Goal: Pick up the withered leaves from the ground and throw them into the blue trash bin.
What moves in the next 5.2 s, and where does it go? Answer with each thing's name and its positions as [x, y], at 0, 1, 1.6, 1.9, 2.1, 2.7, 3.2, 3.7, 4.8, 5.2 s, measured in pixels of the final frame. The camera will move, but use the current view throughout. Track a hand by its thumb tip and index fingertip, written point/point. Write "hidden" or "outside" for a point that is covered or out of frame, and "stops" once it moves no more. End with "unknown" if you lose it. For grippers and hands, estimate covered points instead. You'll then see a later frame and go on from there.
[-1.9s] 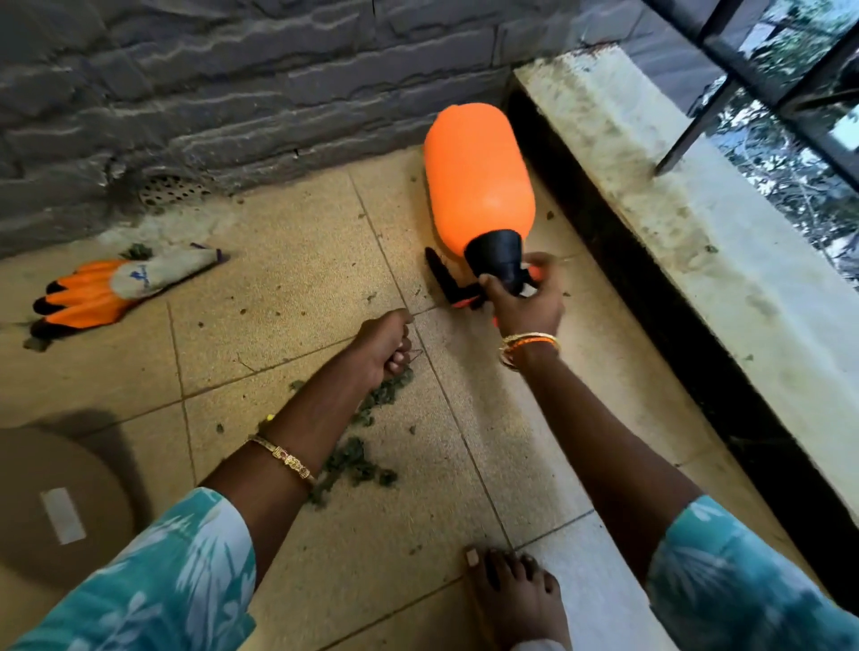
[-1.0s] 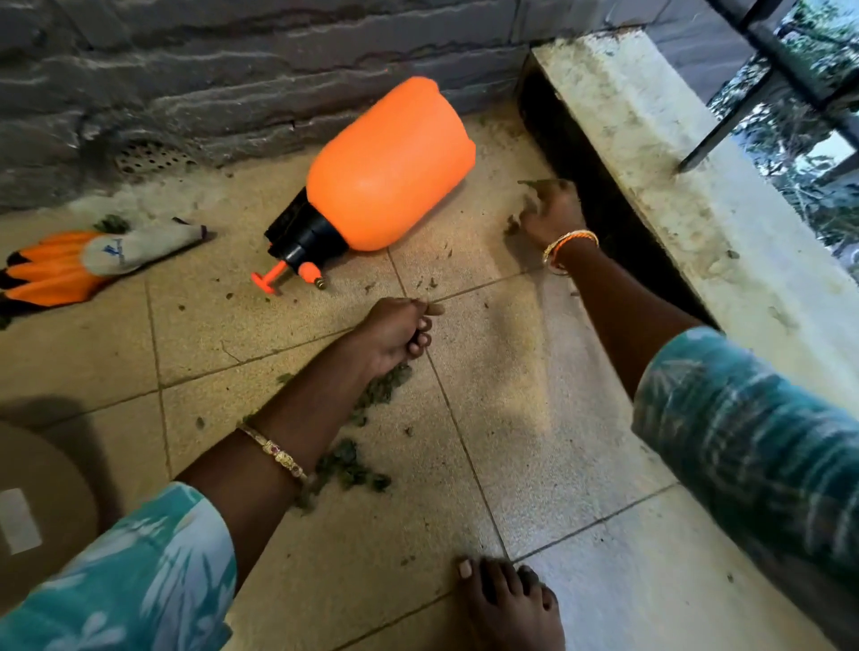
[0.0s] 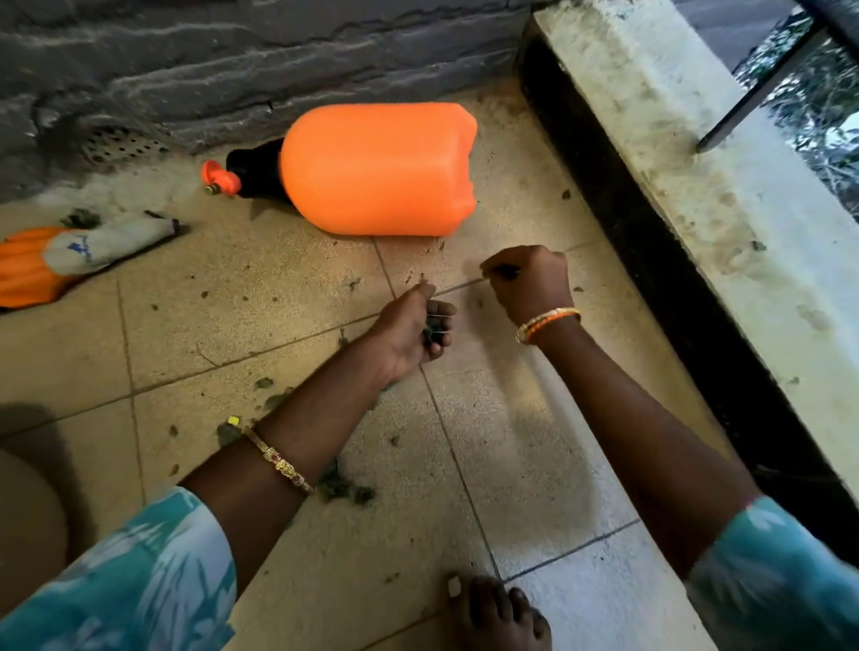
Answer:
large bunch of withered leaves: [432, 330] [259, 386] [302, 389] [306, 378] [301, 382] [227, 405] [263, 452] [315, 502] [247, 536] [253, 543]
left hand: [432, 291]/[456, 317] [250, 345]/[274, 359] [304, 342]/[324, 370] [309, 344]/[327, 351] [291, 361]/[307, 362] [238, 370]/[209, 398] [270, 413]/[270, 444] [309, 471]/[321, 496] [244, 486]/[240, 531] [234, 481]/[261, 548]
right hand: [494, 277]/[478, 271] [329, 384]/[328, 335] [389, 316]/[371, 297] [315, 378]/[288, 364] [318, 395]/[286, 358] [382, 375]/[371, 343] [418, 384]/[399, 377] [321, 508]/[299, 489] [396, 455]/[382, 460] [258, 514]/[249, 498]

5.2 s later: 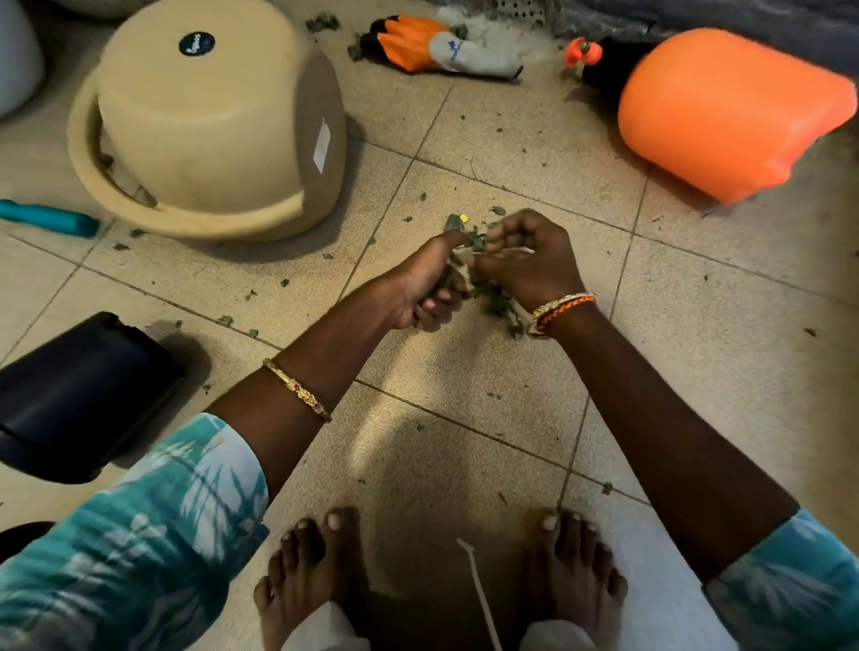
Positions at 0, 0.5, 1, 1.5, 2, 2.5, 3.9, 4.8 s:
large bunch of withered leaves: [450, 282] [381, 271] [377, 270] [401, 284] [380, 277] [383, 282] [395, 303] [395, 284]
left hand: [466, 236]/[460, 283] [382, 241]/[379, 248] [385, 246]/[379, 255] [411, 252]/[418, 270] [390, 268]/[406, 265] [398, 268]/[409, 280] [418, 278]/[404, 289] [388, 253]/[394, 270]
right hand: [470, 264]/[482, 244] [449, 233]/[516, 208] [462, 210]/[459, 206] [410, 276]/[397, 277] [437, 255]/[448, 213] [451, 270]/[441, 258] [510, 327]/[488, 314] [437, 222]/[423, 205]

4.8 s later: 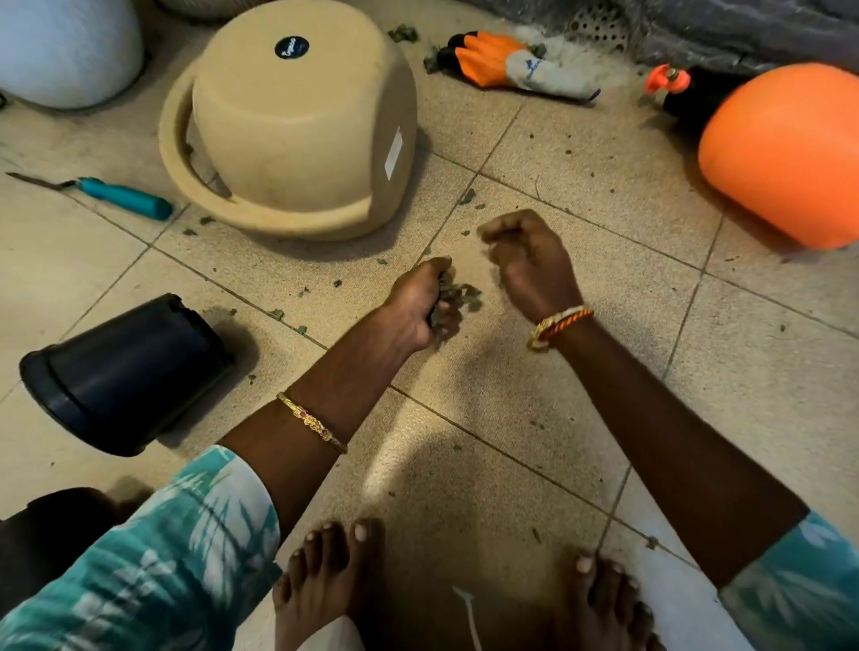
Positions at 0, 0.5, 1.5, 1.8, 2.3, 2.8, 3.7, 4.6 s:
beige watering can: [298, 118] [298, 118] [298, 118] [298, 118] [298, 118] [298, 118] [352, 74] [483, 166]
large bunch of withered leaves: [448, 298] [353, 310] [243, 409] [264, 403] [329, 359] [296, 322] [187, 194] [273, 236]
left hand: [444, 265]/[449, 284] [368, 280]/[368, 288] [261, 362]/[239, 384] [285, 355]/[264, 374] [338, 304]/[346, 346] [283, 248]/[324, 272] [192, 159]/[163, 162] [280, 213]/[261, 215]
right hand: [500, 240]/[489, 222] [428, 283]/[407, 249] [292, 344]/[262, 325] [390, 369]/[375, 367] [368, 311]/[357, 295] [282, 304]/[266, 257] [275, 148]/[294, 124] [392, 195]/[401, 157]

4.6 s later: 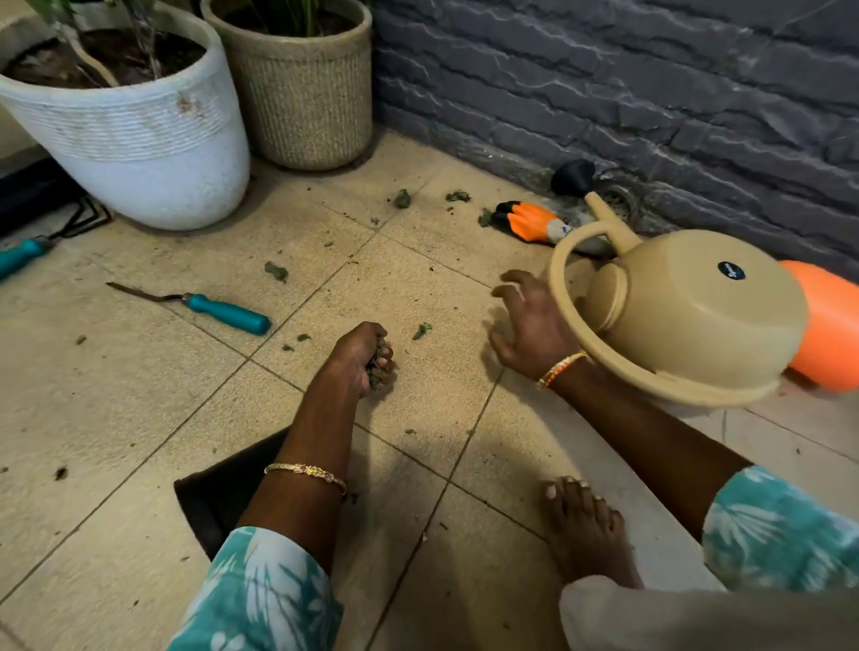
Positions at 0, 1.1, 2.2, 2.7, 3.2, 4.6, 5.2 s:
large bunch of withered leaves: [378, 360] [248, 363] [222, 380] [238, 340] [231, 293] [306, 268] [296, 282]
left hand: [382, 339]/[375, 343] [235, 313]/[251, 337] [216, 342]/[229, 351] [232, 299]/[255, 312] [223, 263]/[230, 272] [303, 249]/[309, 252] [292, 263]/[306, 268]
right hand: [485, 331]/[492, 301] [269, 304]/[255, 296] [313, 352]/[296, 360] [275, 300]/[279, 275] [277, 236]/[266, 229] [375, 218]/[379, 210] [339, 251]/[324, 257]

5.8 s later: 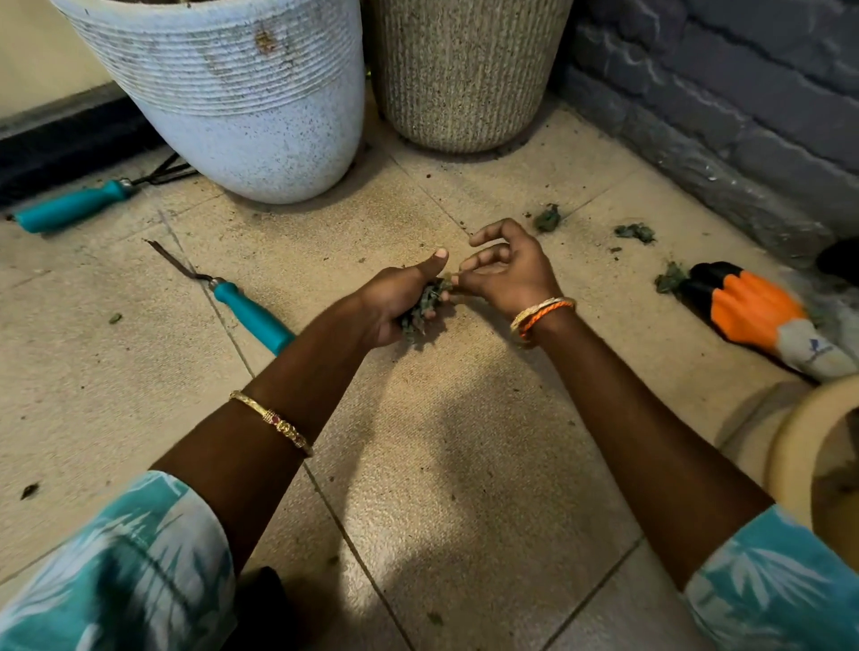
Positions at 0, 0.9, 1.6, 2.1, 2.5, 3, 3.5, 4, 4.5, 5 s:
orange and grey gardening glove: [768, 322] [768, 322] [800, 333] [667, 326] [519, 323] stops
large bunch of withered leaves: [424, 305] [442, 315] [505, 321] [535, 321] [497, 320] [523, 319] [536, 320] [528, 306] [512, 313] [490, 301]
left hand: [448, 263]/[453, 293] [459, 286]/[471, 301] [527, 290]/[533, 310] [558, 293]/[565, 315] [532, 279]/[524, 277] [557, 288]/[556, 290] [554, 296]/[487, 255] [564, 272]/[557, 294] [539, 282]/[554, 297] [517, 274]/[521, 283]
right hand: [454, 280]/[471, 248] [533, 269]/[524, 258] [717, 293]/[740, 280] [726, 231]/[713, 267] [725, 292]/[737, 297] [747, 281]/[744, 271] [626, 307]/[608, 298] [665, 297]/[654, 286] [585, 299]/[599, 274] [609, 252]/[621, 238]

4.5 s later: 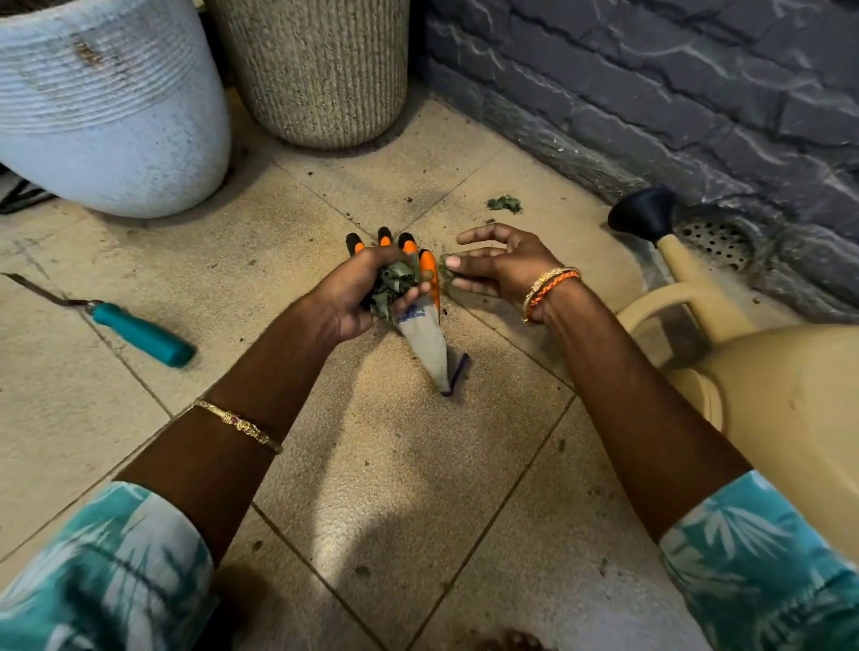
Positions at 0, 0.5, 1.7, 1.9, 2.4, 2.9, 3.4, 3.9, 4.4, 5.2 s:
large bunch of withered leaves: [391, 287] [370, 280] [233, 285] hidden hidden hidden hidden hidden hidden hidden
small clump of withered leaves: [505, 204] [507, 209] [506, 269] outside hidden hidden hidden hidden hidden hidden
left hand: [411, 257]/[423, 267] [390, 252]/[394, 259] [290, 237]/[283, 250] unknown
right hand: [451, 265]/[460, 242] [479, 223]/[489, 210] [487, 234]/[482, 187] unknown

